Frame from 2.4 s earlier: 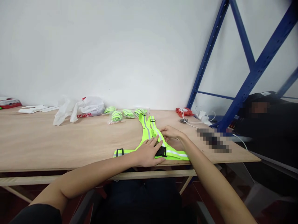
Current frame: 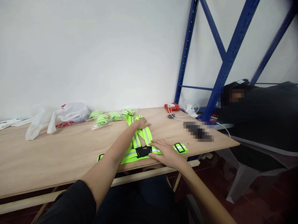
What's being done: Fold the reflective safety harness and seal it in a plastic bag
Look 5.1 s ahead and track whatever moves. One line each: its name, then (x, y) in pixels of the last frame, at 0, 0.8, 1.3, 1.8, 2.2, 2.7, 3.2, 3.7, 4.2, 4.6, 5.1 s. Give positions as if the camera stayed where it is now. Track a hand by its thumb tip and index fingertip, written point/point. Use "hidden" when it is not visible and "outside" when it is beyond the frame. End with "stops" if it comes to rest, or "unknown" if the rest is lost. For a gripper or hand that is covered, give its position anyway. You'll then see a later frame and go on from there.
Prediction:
neon yellow reflective safety harness: (142, 141) (141, 142) (141, 141) (141, 142) (141, 142) (141, 140) (139, 140) (137, 141) (136, 141) stops
left hand: (150, 124)/(147, 123) (142, 122)/(142, 122) (143, 122)/(143, 120) (147, 123)/(144, 121) (148, 123)/(144, 122) (147, 121)/(144, 120) (129, 134)/(130, 130) (102, 165)/(109, 153) (99, 164)/(106, 155) (102, 161)/(108, 152) (100, 160)/(106, 153)
right hand: (149, 154)/(148, 145) (148, 154)/(147, 145) (148, 154)/(148, 145) (148, 154)/(147, 145) (148, 154)/(147, 145) (149, 153)/(147, 143) (172, 144)/(170, 136) (177, 150)/(174, 140) (175, 152)/(173, 148) (151, 155)/(146, 151) (148, 155)/(145, 148)

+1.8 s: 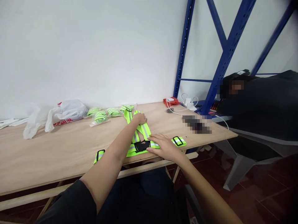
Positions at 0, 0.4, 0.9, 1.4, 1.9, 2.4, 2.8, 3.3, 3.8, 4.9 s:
neon yellow reflective safety harness: (141, 137) (140, 137) (141, 135) (138, 135) (136, 136) (135, 136) (133, 136) stops
left hand: (146, 118)/(143, 117) (147, 118)/(143, 117) (147, 116)/(143, 115) (127, 129)/(128, 126) (102, 160)/(108, 149) (99, 159)/(106, 151) (102, 156)/(107, 148) (99, 156)/(105, 149) (97, 153)/(104, 144) (94, 154)/(100, 147)
right hand: (147, 148)/(146, 140) (147, 148)/(146, 140) (148, 147)/(146, 138) (170, 137)/(168, 130) (176, 143)/(172, 134) (174, 146)/(172, 141) (150, 149)/(144, 145) (147, 149)/(144, 142) (147, 149)/(145, 145) (168, 146)/(166, 141)

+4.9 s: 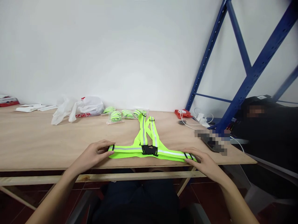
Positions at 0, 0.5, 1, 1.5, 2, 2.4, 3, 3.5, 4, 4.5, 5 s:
left hand: (115, 150)/(117, 144) (110, 155)/(113, 147) (113, 149)/(114, 141) (158, 131)/(154, 125) (172, 158)/(169, 148) (171, 162)/(168, 155) (164, 169)/(161, 159) (159, 166)/(157, 160) (159, 167)/(158, 158) (161, 172)/(158, 161) (157, 176)/(160, 166)
right hand: (184, 158)/(180, 152) (184, 159)/(181, 153) (157, 167)/(151, 158) (158, 168)/(152, 163) (177, 159)/(172, 157) (187, 164)/(181, 153) (184, 153)/(182, 149) (167, 135)/(166, 130) (187, 143)/(187, 140) (137, 140)/(141, 137) (128, 151)/(129, 146)

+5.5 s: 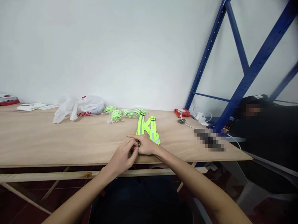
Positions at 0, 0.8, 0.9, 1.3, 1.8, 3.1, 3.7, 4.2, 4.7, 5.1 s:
neon yellow reflective safety harness: (149, 134) (147, 136) (148, 136) (150, 138) (149, 143) (148, 138) (148, 146) (148, 144) (149, 140) (147, 139)
left hand: (137, 148)/(139, 150) (146, 158)/(146, 147) (148, 159)/(145, 149) (147, 164)/(146, 154) (144, 162)/(144, 160) (143, 143)/(145, 145) (147, 164)/(147, 156) (143, 154)/(145, 153) (146, 137)/(144, 140) (145, 137)/(143, 137)
right hand: (138, 149)/(126, 138) (151, 153)/(147, 145) (153, 156)/(149, 145) (151, 165)/(149, 149) (154, 164)/(150, 155) (152, 145)/(151, 145) (153, 168)/(150, 149) (155, 158)/(152, 151) (152, 141)/(151, 142) (152, 140)/(150, 136)

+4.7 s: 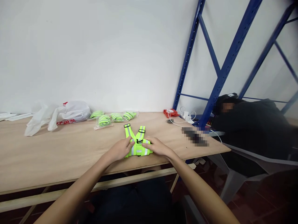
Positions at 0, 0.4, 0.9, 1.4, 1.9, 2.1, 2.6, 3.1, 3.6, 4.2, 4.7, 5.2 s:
neon yellow reflective safety harness: (138, 144) (136, 143) (137, 147) (137, 154) (138, 146) (138, 146) (138, 144) (138, 145) (141, 156) (138, 144) (140, 144) (139, 141)
left hand: (135, 140)/(133, 144) (133, 140)/(132, 141) (137, 165)/(136, 155) (131, 166)/(135, 158) (136, 144)/(134, 146) (136, 142)/(132, 148) (134, 144)/(132, 145) (138, 154)/(134, 150) (134, 165)/(134, 163) (138, 141)/(131, 145) (134, 139)/(133, 141) (135, 133)/(135, 135)
right hand: (140, 144)/(140, 145) (141, 143)/(139, 139) (140, 164)/(139, 149) (149, 166)/(140, 155) (144, 144)/(141, 140) (143, 142)/(141, 142) (147, 143)/(146, 142) (144, 152)/(140, 144) (146, 164)/(143, 156) (143, 141)/(146, 143) (144, 139)/(143, 136) (141, 135)/(139, 131)

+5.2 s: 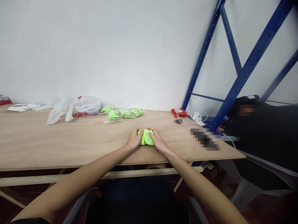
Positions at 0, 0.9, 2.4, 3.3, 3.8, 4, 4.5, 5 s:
neon yellow reflective safety harness: (146, 138) (145, 137) (150, 135) (149, 132) (149, 133) (152, 134) (159, 128) (164, 129)
left hand: (143, 130)/(143, 131) (141, 126)/(141, 128) (151, 125)/(151, 131) (148, 123)/(147, 129) (146, 124)/(146, 124) unknown
right hand: (149, 132)/(147, 129) (144, 135)/(148, 128) (149, 137)/(152, 127) (147, 133)/(148, 123) (147, 134)/(147, 126) (151, 135)/(151, 127) (157, 129)/(159, 124) (163, 128)/(165, 124)

